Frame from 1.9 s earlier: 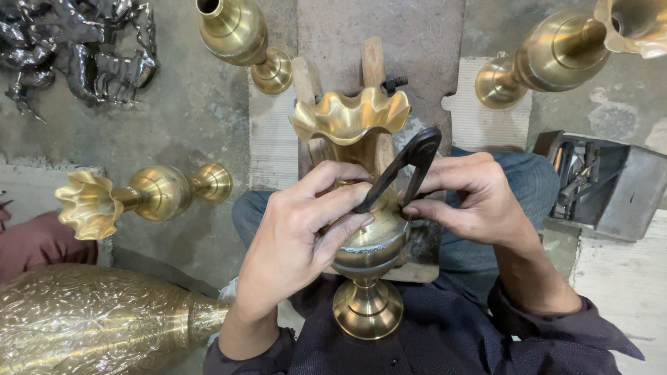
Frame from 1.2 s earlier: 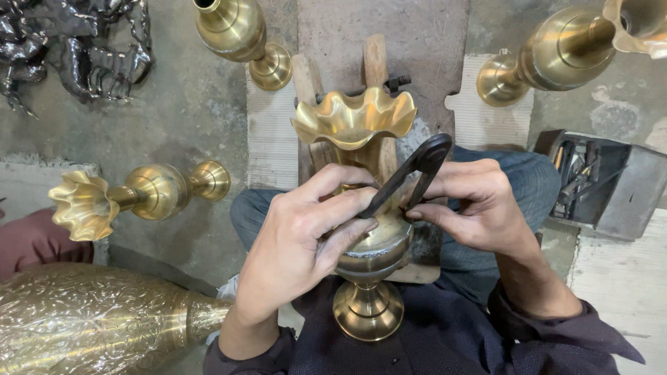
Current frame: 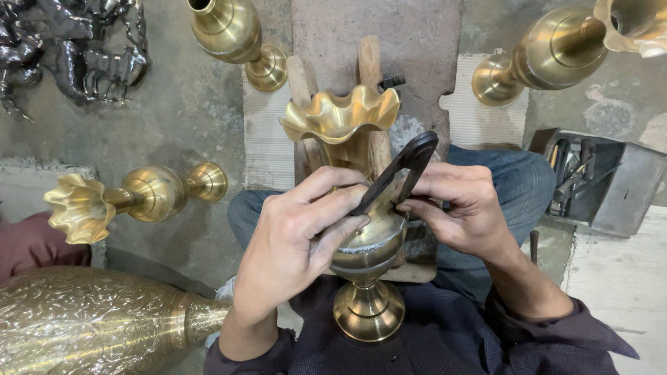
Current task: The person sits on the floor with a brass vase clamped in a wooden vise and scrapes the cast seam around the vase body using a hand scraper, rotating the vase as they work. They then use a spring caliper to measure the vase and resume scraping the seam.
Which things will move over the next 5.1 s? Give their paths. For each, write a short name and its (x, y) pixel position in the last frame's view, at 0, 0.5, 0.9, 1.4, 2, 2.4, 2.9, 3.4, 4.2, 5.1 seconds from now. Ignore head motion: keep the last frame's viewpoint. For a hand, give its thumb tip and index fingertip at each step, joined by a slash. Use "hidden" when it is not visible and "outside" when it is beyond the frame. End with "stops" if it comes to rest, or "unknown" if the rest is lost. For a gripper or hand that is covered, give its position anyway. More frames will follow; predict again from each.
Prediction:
brass vase with ruffled rim and seam: (361, 216) (362, 220) (361, 220) (360, 224) (360, 223) (359, 223) (349, 230) (357, 241) (359, 223) (365, 227)
black metal divider caliper: (400, 173) (394, 167) (389, 161) (386, 161) (391, 161) (393, 163) (458, 249) (473, 247) (490, 223) (487, 254)
left hand: (364, 224)/(371, 193) (361, 219)/(366, 190) (359, 216)/(363, 188) (358, 216)/(362, 188) (360, 219)/(360, 191) (360, 219)/(362, 191) (382, 274)/(395, 256) (401, 266)/(359, 237) (307, 248)/(321, 178) (338, 274)/(339, 185)
right hand: (404, 203)/(395, 185) (399, 199)/(395, 185) (396, 195)/(392, 180) (394, 193)/(387, 178) (400, 199)/(395, 186) (398, 196)/(392, 183) (560, 281)/(447, 227) (476, 270)/(465, 237) (459, 253)/(467, 236) (463, 280)/(465, 260)

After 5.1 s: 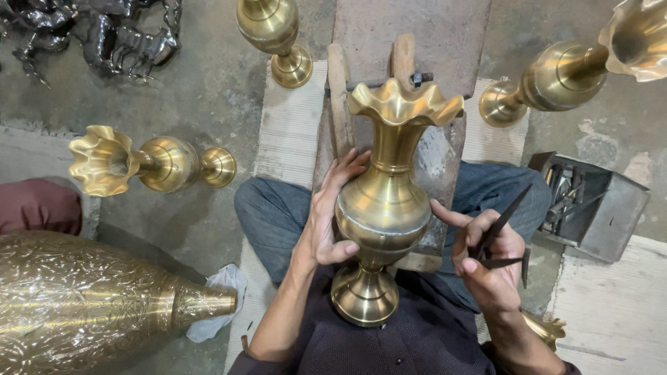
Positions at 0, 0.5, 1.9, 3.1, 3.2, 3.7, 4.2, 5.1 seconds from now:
black metal divider caliper: (495, 240) (489, 264) (512, 230) (496, 231) (495, 231) (463, 231) (424, 225) (424, 217)
left hand: (356, 242)/(362, 166) (342, 243)/(364, 169) (436, 269)/(404, 234) (420, 245)/(430, 232) (421, 246)/(429, 232) (429, 262)/(423, 236) (426, 264)/(334, 229) (429, 265)/(332, 228)
right hand: (471, 261)/(473, 245) (464, 281)/(468, 261) (494, 248)/(534, 198) (490, 260)/(479, 203) (490, 259)/(477, 202) (508, 269)/(438, 228) (467, 254)/(391, 225) (452, 235)/(400, 226)

